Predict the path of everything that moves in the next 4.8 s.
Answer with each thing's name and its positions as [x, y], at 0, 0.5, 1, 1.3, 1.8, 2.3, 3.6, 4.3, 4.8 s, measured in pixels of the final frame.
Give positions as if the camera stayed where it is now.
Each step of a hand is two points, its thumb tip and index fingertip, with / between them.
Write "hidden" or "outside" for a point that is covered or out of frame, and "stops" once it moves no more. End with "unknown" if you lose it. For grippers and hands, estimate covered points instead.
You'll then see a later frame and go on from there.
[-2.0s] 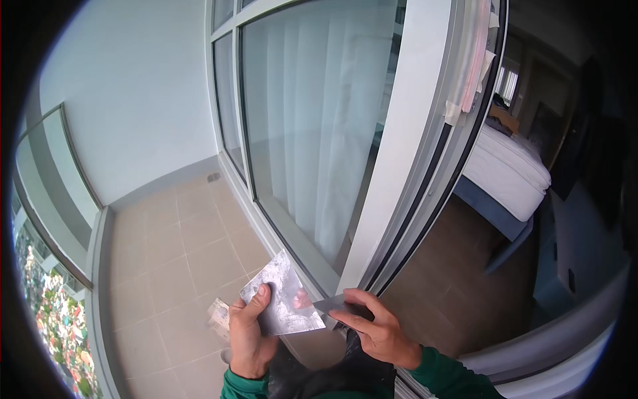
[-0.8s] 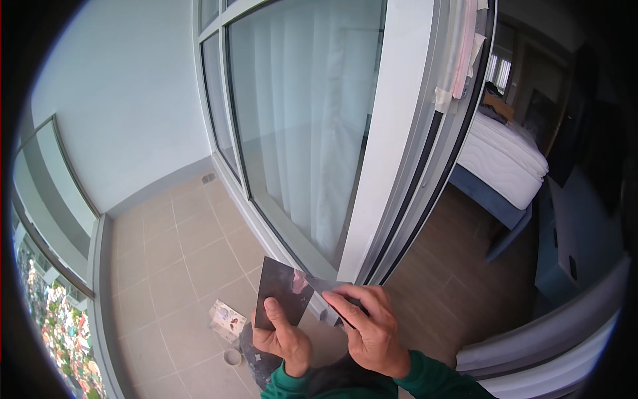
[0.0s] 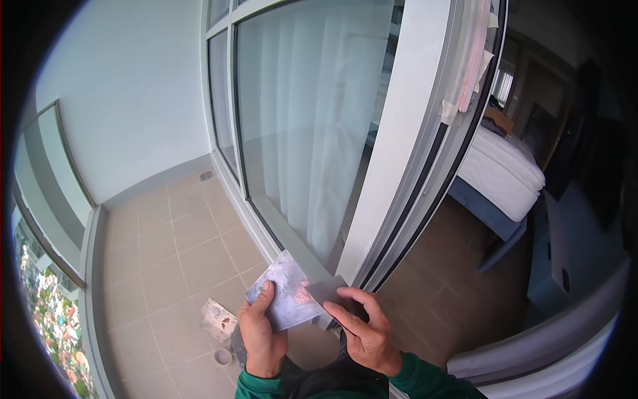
metal putty scraper with pink filler blob: [283, 292] [287, 298] [278, 287] [290, 311] [233, 297] [281, 304] [263, 269] [248, 294] [170, 275]
plain metal putty scraper: [332, 295] [338, 290] [326, 317] [321, 311] [315, 303] [318, 298] [368, 314] [329, 308] [441, 267]
left hand: [265, 283]/[276, 277] [268, 288]/[277, 280] [264, 281]/[265, 275] [274, 306]/[278, 298] [223, 300]/[229, 293] [289, 318]/[287, 312] [244, 262]/[247, 251] [241, 285]/[243, 279] [154, 280]/[155, 266]
right hand: [342, 316]/[329, 303] [349, 301]/[345, 281] [334, 324]/[327, 310] [317, 303]/[303, 303] [327, 295]/[322, 295] [326, 291]/[327, 289] [377, 335]/[365, 321] [342, 335]/[312, 326] [440, 279]/[453, 257]

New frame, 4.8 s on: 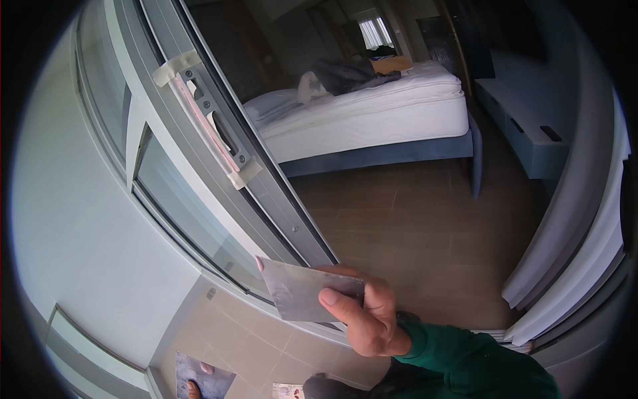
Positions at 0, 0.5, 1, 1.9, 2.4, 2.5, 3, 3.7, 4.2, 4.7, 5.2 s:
metal putty scraper with pink filler blob: [203, 379] [201, 372] [212, 364] [230, 361] [264, 340] [267, 338] [256, 351] [254, 354] [221, 377] [228, 373] [238, 368]
plain metal putty scraper: [307, 292] [269, 217] [263, 206] [288, 243] [299, 327] [298, 325] [314, 337] [303, 339] [308, 273] [261, 215] [256, 207]
left hand: [194, 387]/[191, 379] [186, 377]/[189, 366] [196, 369]/[200, 358] [213, 364]/[215, 351] [247, 341]/[251, 330] [252, 340]/[253, 332] [244, 351]/[245, 347] [252, 356]/[249, 354] [214, 386]/[206, 376] [218, 381]/[217, 372] [222, 373]/[226, 359]
right hand: [320, 298]/[309, 279] [292, 211]/[274, 209] [282, 195]/[263, 195] [310, 240]/[295, 240] [310, 333]/[294, 319] [307, 334]/[292, 321] [334, 342]/[306, 338] [333, 343]/[297, 351] [329, 275]/[310, 273] [283, 206]/[264, 215] [277, 190]/[268, 217]

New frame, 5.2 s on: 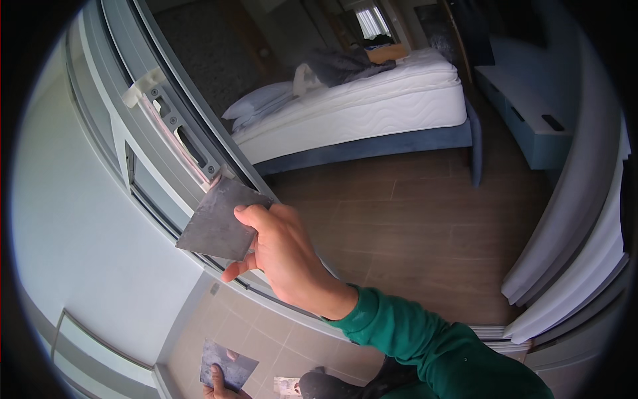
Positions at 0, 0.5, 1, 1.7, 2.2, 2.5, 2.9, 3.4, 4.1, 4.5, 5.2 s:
metal putty scraper with pink filler blob: [226, 366] [231, 365] [260, 336] [260, 341] [258, 354] [260, 359] [268, 367] [271, 356] [252, 371] stops
plain metal putty scraper: [223, 219] [214, 215] [291, 321] [319, 316] [294, 310] [292, 312] [289, 317] [300, 284] [271, 193] [262, 191] [251, 209]
left hand: [212, 371]/[215, 358] [216, 364]/[216, 355] [244, 339]/[250, 326] [251, 342]/[249, 336] [259, 356]/[255, 352] [263, 361]/[258, 356] [270, 364]/[263, 359] [266, 360]/[265, 354] [242, 376]/[246, 371] stops
right hand: [243, 202]/[236, 228] [229, 199]/[211, 217] [306, 330]/[290, 314] [331, 323]/[318, 314] [310, 301]/[295, 303] [307, 304]/[293, 305] [304, 308]/[295, 311] [324, 286]/[303, 278] [273, 218]/[268, 248] [262, 214]/[249, 222] [243, 235]/[239, 226]

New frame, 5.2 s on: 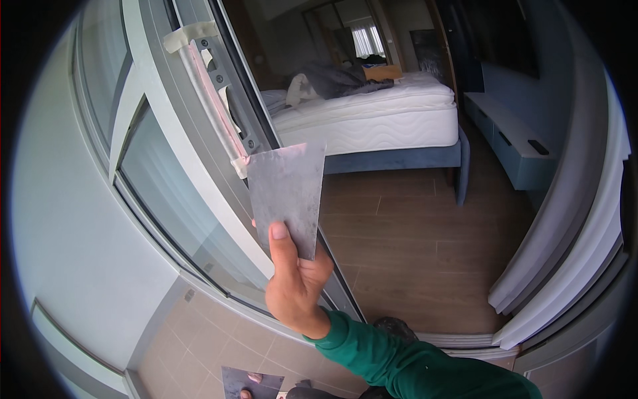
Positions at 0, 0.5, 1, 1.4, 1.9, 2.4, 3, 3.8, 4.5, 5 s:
metal putty scraper with pink filler blob: [251, 385] [253, 360] [290, 310] [247, 335] hidden hidden hidden hidden [279, 322] [256, 327]
plain metal putty scraper: [287, 198] [354, 254] [349, 302] [346, 310] [297, 192] [282, 192] [291, 185] [312, 187] [339, 308] [349, 302]
left hand: [242, 392]/[244, 387] [240, 360]/[242, 343] [271, 309]/[277, 290] [222, 338]/[228, 320] outside outside outside outside [255, 318]/[266, 303] [241, 329]/[241, 314]
right hand: [276, 227]/[269, 217] [350, 285]/[357, 266] [357, 326]/[349, 310] [361, 327]/[344, 321] [302, 220]/[295, 232] [288, 217]/[280, 211] [295, 213]/[286, 216] [315, 215]/[306, 214] [355, 323]/[344, 303] [368, 314]/[353, 304]

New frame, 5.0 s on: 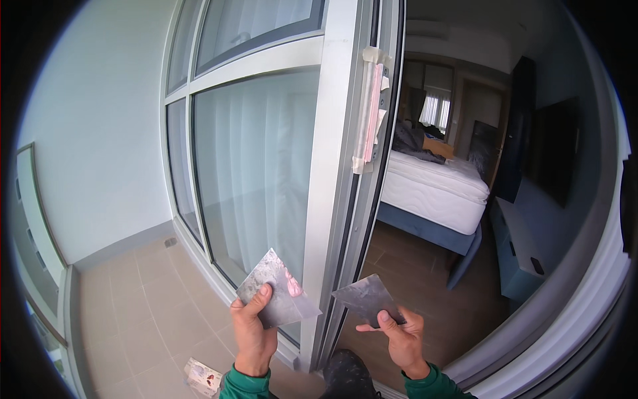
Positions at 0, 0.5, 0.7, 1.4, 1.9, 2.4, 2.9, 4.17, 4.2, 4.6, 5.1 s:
metal putty scraper with pink filler blob: [276, 292] [261, 297] [262, 299] [267, 303] [274, 313] [256, 308] [280, 344] [268, 350] stops
plain metal putty scraper: [368, 300] [351, 306] [344, 305] [355, 293] [345, 281] [362, 275] [409, 126] [402, 129] [401, 131] [396, 133] [411, 143]
left hand: [265, 287]/[266, 275] [259, 292]/[259, 290] [259, 296]/[259, 295] [263, 295]/[264, 293] [277, 303]/[275, 300] [261, 307]/[257, 305] [274, 344]/[275, 339] [262, 352]/[267, 356] [262, 352]/[267, 356] [261, 353]/[265, 360] [262, 349]/[266, 354]
right hand: [381, 313]/[368, 305] [368, 305]/[364, 297] [359, 303]/[358, 293] [373, 311]/[365, 301] [362, 315]/[341, 315] [379, 300]/[358, 300] [439, 150]/[406, 153] [445, 147]/[404, 153] [444, 148]/[403, 154] [437, 150]/[396, 157] [446, 174]/[410, 174]

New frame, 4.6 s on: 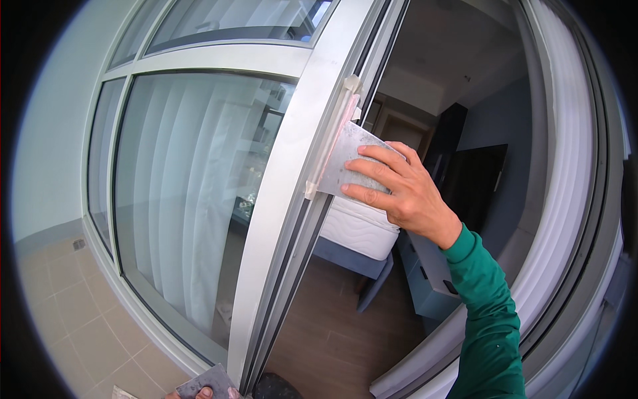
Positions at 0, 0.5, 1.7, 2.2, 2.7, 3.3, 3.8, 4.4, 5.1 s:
metal putty scraper with pink filler blob: [209, 386] [212, 383] [230, 368] [222, 370] [221, 370] [244, 321] [220, 322] [218, 311] [206, 352]
plain metal putty scraper: [355, 164] [370, 176] [373, 173] [360, 198] [351, 247] [307, 335] [326, 300] [308, 313] [364, 161]
left hand: [204, 387]/[208, 393] [204, 383]/[208, 387] [213, 365]/[219, 355] [205, 369]/[212, 358] [203, 365]/[209, 355] [230, 314]/[233, 307] [204, 315]/[206, 307] [204, 309]/[204, 300] [194, 349]/[194, 341]
right hand: [390, 185]/[353, 187] [398, 207]/[368, 205] [375, 199]/[360, 168] [354, 226]/[343, 190] [361, 278]/[335, 245] [304, 350]/[295, 331] [351, 319]/[336, 306] [328, 340]/[303, 333] [393, 189]/[359, 186]

